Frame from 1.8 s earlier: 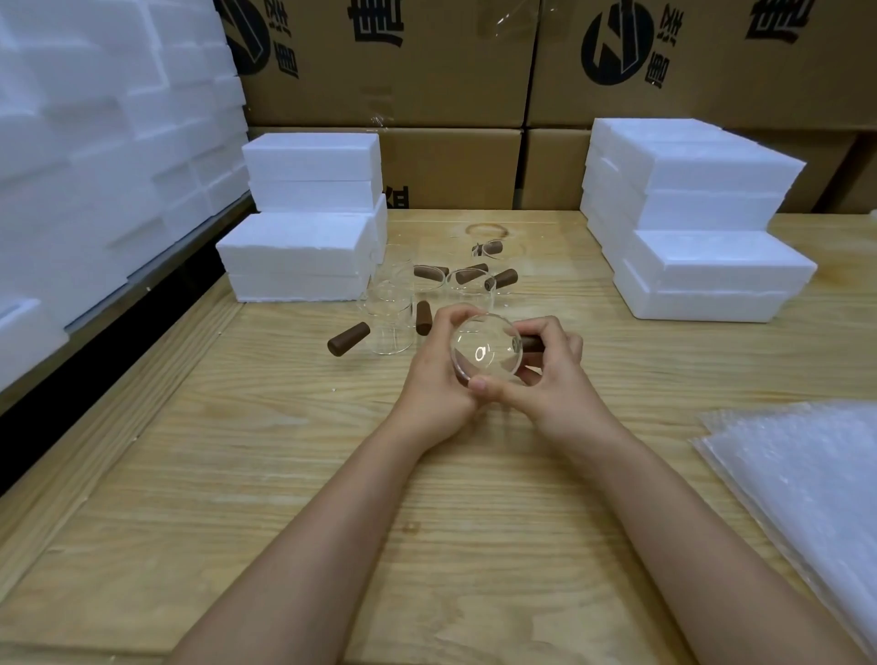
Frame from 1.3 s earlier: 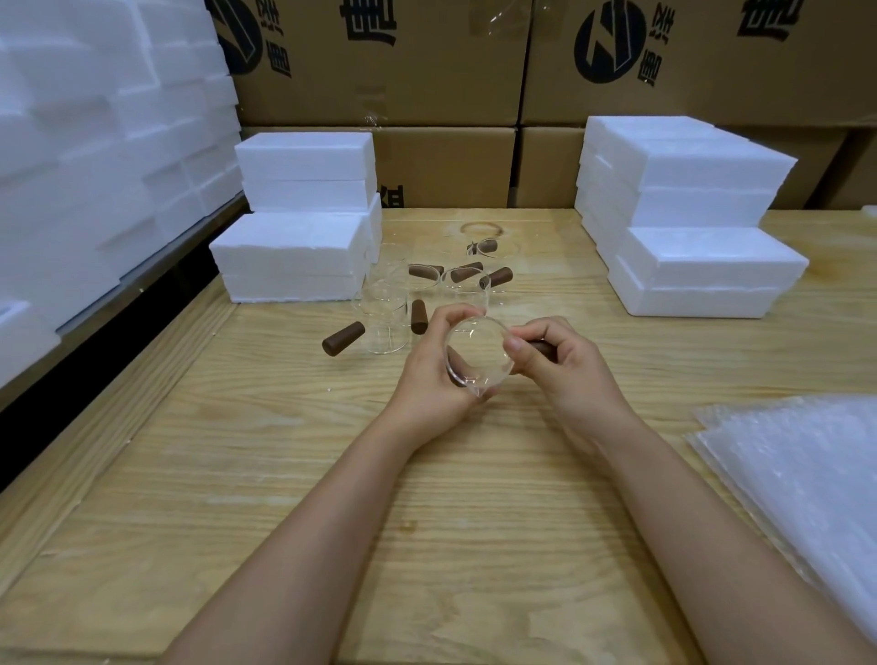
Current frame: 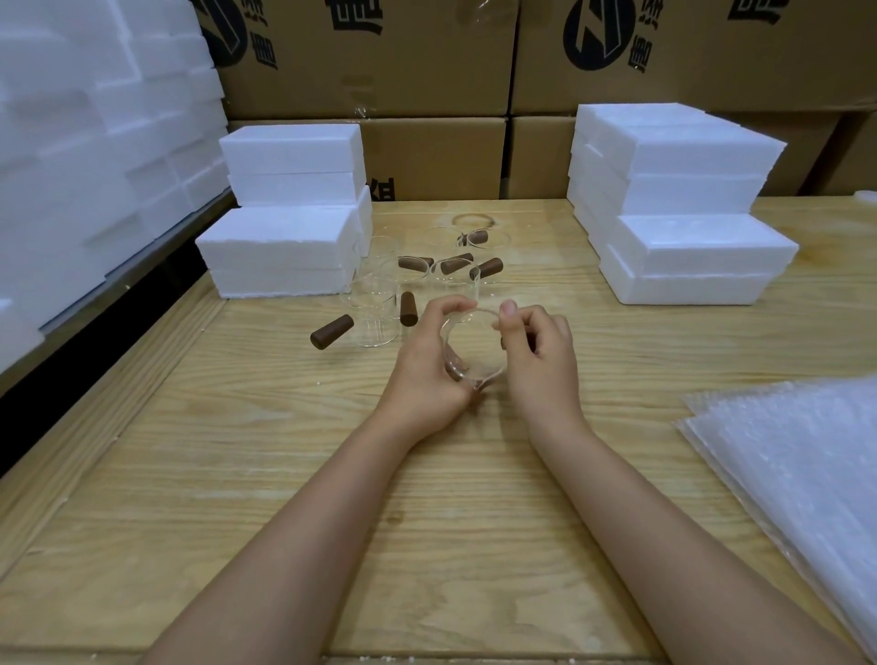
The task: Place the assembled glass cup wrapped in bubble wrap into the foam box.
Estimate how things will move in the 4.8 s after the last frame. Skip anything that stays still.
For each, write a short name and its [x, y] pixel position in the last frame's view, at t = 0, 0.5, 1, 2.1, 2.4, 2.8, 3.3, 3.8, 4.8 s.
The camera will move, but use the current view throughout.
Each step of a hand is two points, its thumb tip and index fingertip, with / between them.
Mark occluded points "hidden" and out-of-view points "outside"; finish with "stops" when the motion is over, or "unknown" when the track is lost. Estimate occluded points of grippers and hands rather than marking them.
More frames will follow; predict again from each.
glass cup with wooden handle: [476, 344] [456, 328] [475, 324] [486, 354] [483, 347] [463, 333] [465, 336] [484, 354] [463, 330]
left hand: [493, 377]/[476, 308] [487, 366]/[452, 307] [516, 382]/[431, 253] [505, 373]/[486, 313] [492, 375]/[478, 314] [496, 368]/[466, 307] [492, 365]/[468, 303] [501, 375]/[487, 314] [500, 368]/[466, 299]
right hand: [502, 305]/[493, 331] [497, 316]/[502, 299] [533, 288]/[527, 299] [471, 317]/[503, 311] [439, 355]/[490, 317] [448, 365]/[474, 314] [482, 317]/[476, 324] [453, 324]/[494, 319] [493, 316]/[497, 277]

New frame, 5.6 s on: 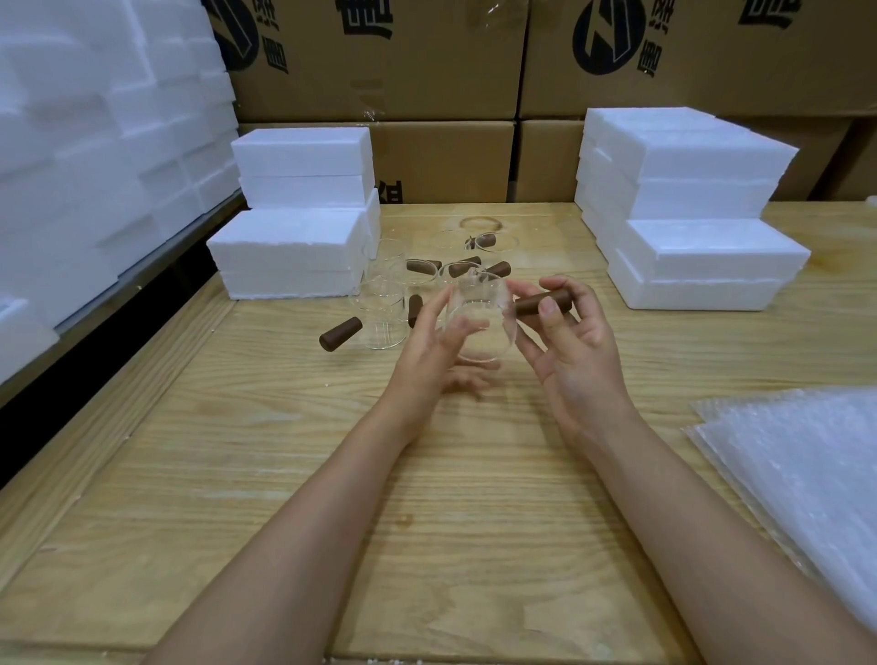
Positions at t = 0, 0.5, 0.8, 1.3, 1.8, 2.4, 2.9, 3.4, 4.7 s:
glass cup with wooden handle: [481, 314] [475, 321] [479, 323] [489, 323] [497, 330] [497, 314] [503, 307] [503, 310] [511, 312]
left hand: [480, 316]/[465, 284] [457, 325]/[468, 299] [463, 330]/[458, 288] [464, 310]/[469, 285] [473, 328]/[490, 320] [460, 317]/[475, 305] [475, 333]/[484, 319] [488, 346]/[480, 306] [490, 327]/[458, 279]
right hand: [536, 300]/[536, 286] [523, 299]/[535, 274] [487, 328]/[504, 324] [526, 311]/[513, 320] [530, 313]/[517, 334] [516, 299]/[505, 298] [534, 298]/[503, 291] [494, 321]/[516, 291] [532, 299]/[517, 285]

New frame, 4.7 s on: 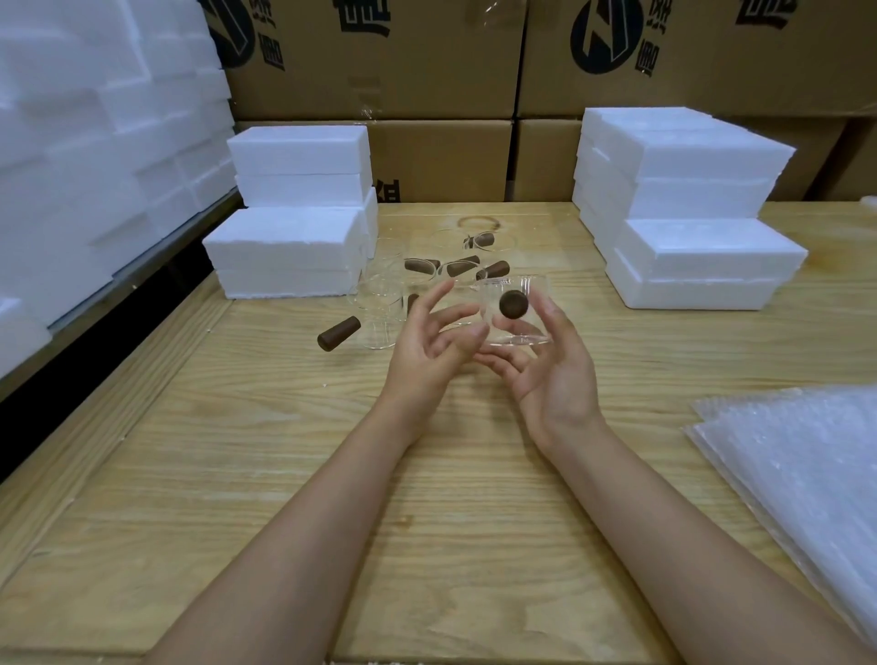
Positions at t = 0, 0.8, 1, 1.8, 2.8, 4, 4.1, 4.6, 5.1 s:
glass cup with wooden handle: [511, 311] [474, 326] [481, 331] [486, 330] [479, 336] [492, 325] [494, 328] [501, 337] [496, 337]
left hand: [491, 326]/[458, 278] [497, 334]/[466, 305] [503, 344]/[465, 311] [520, 355]/[459, 315] [480, 329]/[494, 327] [514, 346]/[471, 292] [520, 358]/[478, 295] [511, 376]/[484, 302] [506, 368]/[478, 301]
right hand: [533, 299]/[517, 284] [561, 299]/[532, 290] [540, 305]/[529, 321] [552, 300]/[545, 343] [491, 315]/[487, 321] [553, 291]/[547, 318] [551, 297]/[543, 320] [542, 321]/[541, 335] [545, 303]/[537, 322]

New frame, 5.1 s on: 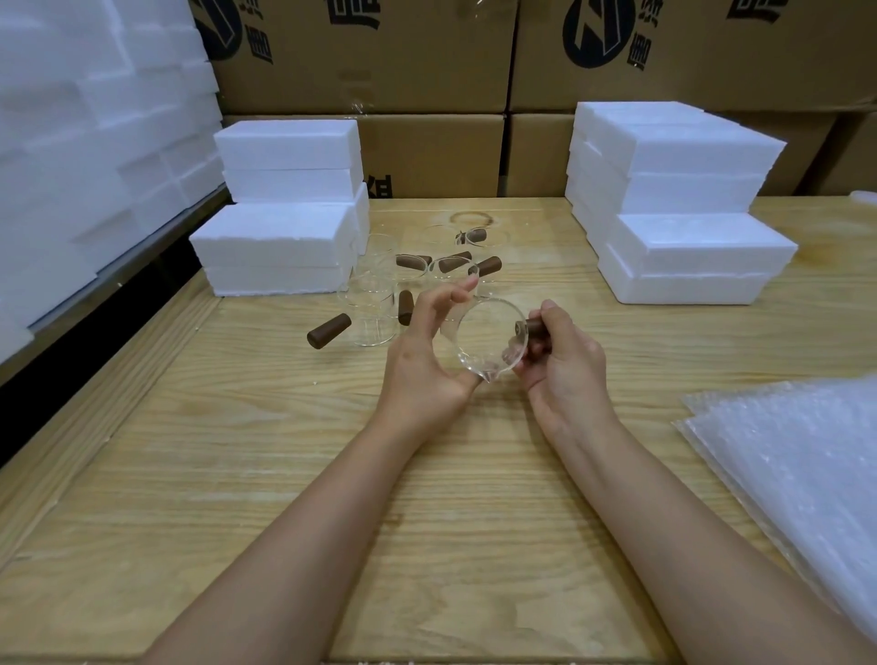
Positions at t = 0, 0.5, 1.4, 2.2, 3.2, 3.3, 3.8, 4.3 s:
left hand: [497, 364]/[468, 297] [518, 382]/[475, 305] [496, 367]/[451, 309] [514, 379]/[471, 322] [504, 375]/[473, 330] [501, 380]/[469, 337] [495, 390]/[467, 337] unknown
right hand: [536, 299]/[528, 318] [552, 291]/[540, 330] [536, 288]/[523, 306] [545, 284]/[543, 319] [530, 303]/[527, 324] [526, 314]/[523, 333] [526, 328]/[527, 326] unknown

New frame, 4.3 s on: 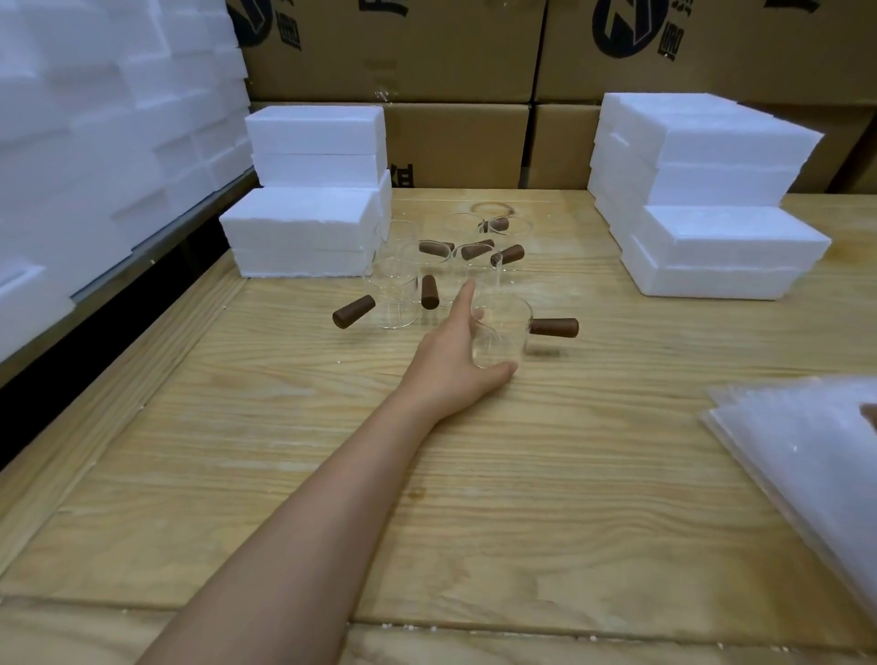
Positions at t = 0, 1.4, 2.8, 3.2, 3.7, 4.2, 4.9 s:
glass cup with wooden handle: hidden [503, 327] [499, 219] [489, 299] [522, 326] [576, 271] [547, 317]
bubble wrap bag: hidden [576, 333] [575, 364] [529, 360] [532, 331] [576, 284] [552, 318]

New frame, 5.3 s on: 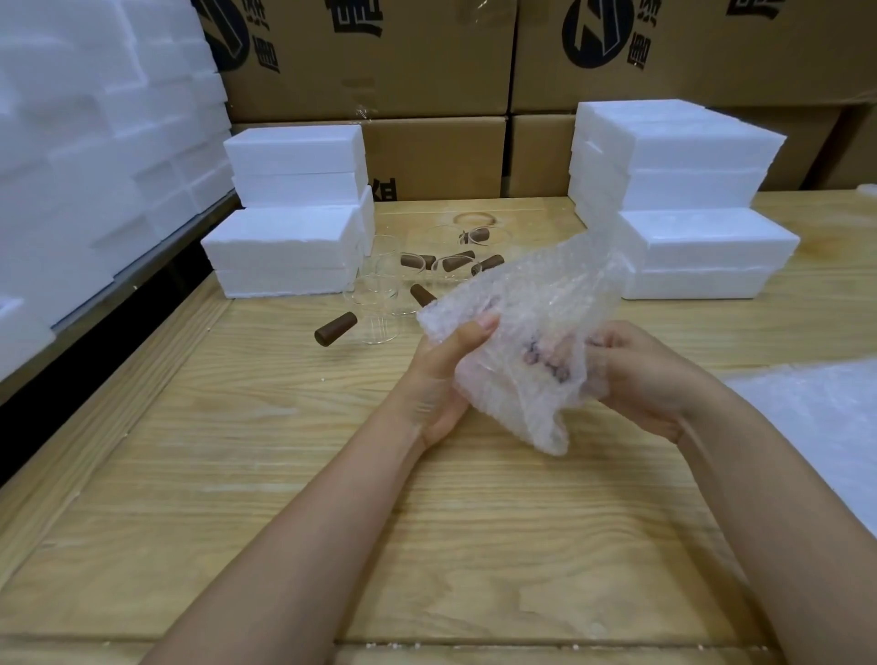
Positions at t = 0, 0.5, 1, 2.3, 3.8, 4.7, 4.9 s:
glass cup with wooden handle: [504, 343] [505, 337] [485, 345] [487, 360] [493, 361] [485, 341] [514, 345]
bubble wrap bag: [528, 337] [542, 326] [533, 344] [536, 294] [496, 359] [488, 341] [514, 342]
left hand: [518, 324]/[512, 299] [500, 311]/[484, 291] [519, 316]/[485, 290] [485, 325]/[482, 317] [477, 349]/[478, 278] [468, 352]/[476, 310] [513, 355]/[502, 317]
right hand: [534, 372]/[533, 377] [562, 364]/[534, 344] [504, 386]/[493, 361] [598, 274]/[566, 280] [501, 347]/[484, 306] [485, 350]/[503, 291] [531, 341]/[530, 295]

